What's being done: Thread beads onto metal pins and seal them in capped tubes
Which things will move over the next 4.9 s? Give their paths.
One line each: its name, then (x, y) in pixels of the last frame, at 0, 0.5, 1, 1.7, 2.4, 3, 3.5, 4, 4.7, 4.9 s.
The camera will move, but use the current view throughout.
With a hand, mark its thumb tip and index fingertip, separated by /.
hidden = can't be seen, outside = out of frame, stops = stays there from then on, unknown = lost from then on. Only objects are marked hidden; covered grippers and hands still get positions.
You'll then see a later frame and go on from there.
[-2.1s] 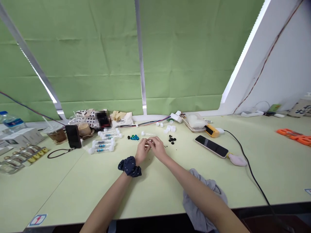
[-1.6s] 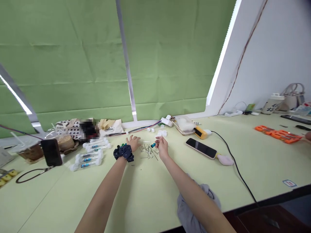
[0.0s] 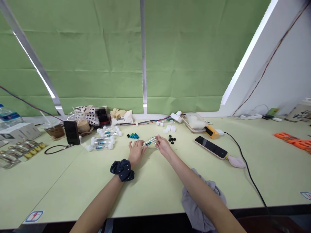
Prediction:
clear plastic tube: (148, 142) (139, 140) (142, 142) (142, 142) (142, 141) (144, 143) (145, 143) (144, 144) (106, 133) (107, 133)
pin with teal beads: (149, 143) (139, 140) (141, 143) (141, 142) (141, 142) (142, 144) (143, 145) (143, 146) (104, 134) (104, 133)
white tube cap: hidden hidden hidden hidden (152, 137) (151, 138) (153, 138) (152, 140) (114, 131) (115, 131)
left hand: (146, 146)/(144, 143) (137, 143)/(136, 140) (138, 145)/(138, 142) (138, 145)/(139, 142) (138, 145)/(138, 142) (140, 146)/(141, 142) (141, 146)/(143, 143) (142, 146)/(143, 144) (104, 135)/(105, 131) (104, 135)/(105, 130)
right hand: (158, 133)/(156, 137) (153, 149)/(154, 149) (156, 138)/(156, 140) (164, 135)/(164, 132) (151, 142)/(151, 135) (150, 143)/(148, 137) (152, 143)/(149, 138) (151, 144)/(147, 139) (152, 139)/(152, 139) (152, 138)/(152, 139)

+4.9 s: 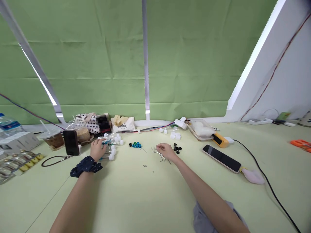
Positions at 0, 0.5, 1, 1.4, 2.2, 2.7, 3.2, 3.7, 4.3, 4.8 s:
dark round bead: (130, 144) (130, 144) (130, 144) (130, 144) (131, 146) (142, 150) (142, 155) (144, 156) (146, 156) (146, 157)
left hand: (105, 144)/(106, 139) (114, 138)/(114, 135) (130, 134)/(130, 130) (134, 134)/(134, 130) (133, 148)/(134, 146) (143, 149)/(143, 152) (146, 158)/(145, 155) (147, 158)/(147, 155) (149, 160)/(149, 155) (149, 160)/(149, 157)
right hand: (157, 148)/(156, 149) (158, 148)/(157, 149) (160, 148)/(158, 148) (162, 147)/(160, 147) (155, 153)/(153, 152) (154, 154)/(154, 156) (156, 149)/(155, 149) (155, 151)/(154, 150) (153, 148)/(152, 149) (152, 149)/(152, 149)

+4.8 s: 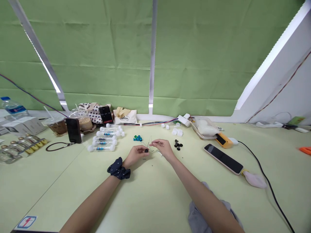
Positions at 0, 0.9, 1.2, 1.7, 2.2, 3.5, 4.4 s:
dark round bead: (146, 151) (146, 151) (146, 150) (147, 149) (141, 147) stops
left hand: (149, 154)/(149, 151) (149, 154)/(149, 151) (149, 154)/(149, 151) (148, 151)/(151, 148) (142, 144)/(145, 144) stops
right hand: (153, 143)/(153, 143) (153, 144)/(152, 144) (152, 144)/(152, 144) (152, 146)/(151, 145) (161, 153)/(161, 152) (185, 151)/(183, 152) (189, 157)/(184, 156)

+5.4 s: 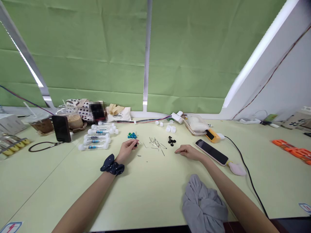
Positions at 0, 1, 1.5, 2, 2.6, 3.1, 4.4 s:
left hand: (137, 141)/(139, 141) (137, 141)/(139, 141) (136, 141)/(139, 140) (139, 145)/(141, 141) (139, 145)/(139, 143) (139, 147)/(138, 144) (142, 149)/(140, 146)
right hand: (182, 153)/(176, 154) (180, 152)/(175, 152) (170, 143)/(165, 144) (147, 142)/(141, 141) (144, 142)/(139, 142) (145, 144)/(143, 144) (146, 143)/(145, 147)

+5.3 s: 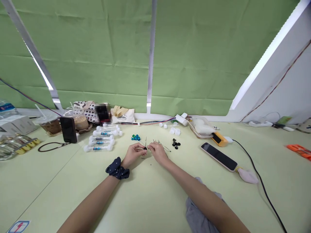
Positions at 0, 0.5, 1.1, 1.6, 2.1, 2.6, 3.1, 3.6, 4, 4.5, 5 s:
dark round bead: (145, 148) (144, 147) (144, 147) (144, 147) (145, 148) (139, 142) (140, 143) (142, 143) (145, 147) stops
thin metal pin: (146, 141) (145, 140) (144, 141) (145, 141) (147, 143) hidden hidden hidden (140, 146) stops
left hand: (146, 152)/(144, 149) (146, 150)/(144, 148) (146, 150)/(144, 148) (145, 150)/(146, 146) (146, 151)/(147, 147) (141, 145)/(141, 142) (138, 143)/(139, 141) (140, 146)/(141, 142) (144, 150)/(144, 146) stops
right hand: (149, 146)/(149, 150) (150, 147)/(149, 149) (150, 147)/(148, 148) (149, 147)/(149, 148) (149, 149)/(151, 150) (152, 152)/(152, 153) (172, 142)/(172, 140) (166, 139)/(168, 141) (150, 150)/(151, 149) (147, 155)/(149, 151) (149, 148)/(151, 146)

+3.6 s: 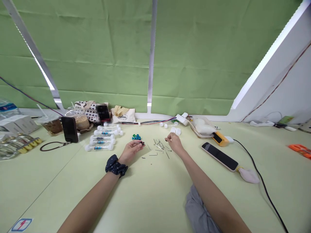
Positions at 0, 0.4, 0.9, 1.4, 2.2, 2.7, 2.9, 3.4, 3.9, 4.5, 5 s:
dark round bead: (143, 143) (145, 147) (147, 148) (146, 148) (146, 146) (146, 147) (146, 147) (146, 147) (148, 148) stops
left hand: (141, 145)/(141, 142) (145, 149)/(144, 146) (145, 151)/(145, 148) (146, 151)/(145, 148) (145, 149)/(144, 146) (145, 150)/(145, 147) (144, 149)/(144, 146) (144, 148)/(144, 146) (146, 150)/(146, 148) stops
right hand: (167, 139)/(168, 141) (151, 149)/(152, 148) (148, 154)/(149, 151) (150, 148)/(151, 146) (149, 147)/(150, 146) (150, 144)/(151, 145) (150, 145)/(151, 148) (150, 146)/(151, 146) (151, 143)/(152, 145) (151, 143)/(152, 145) (151, 143)/(152, 149)

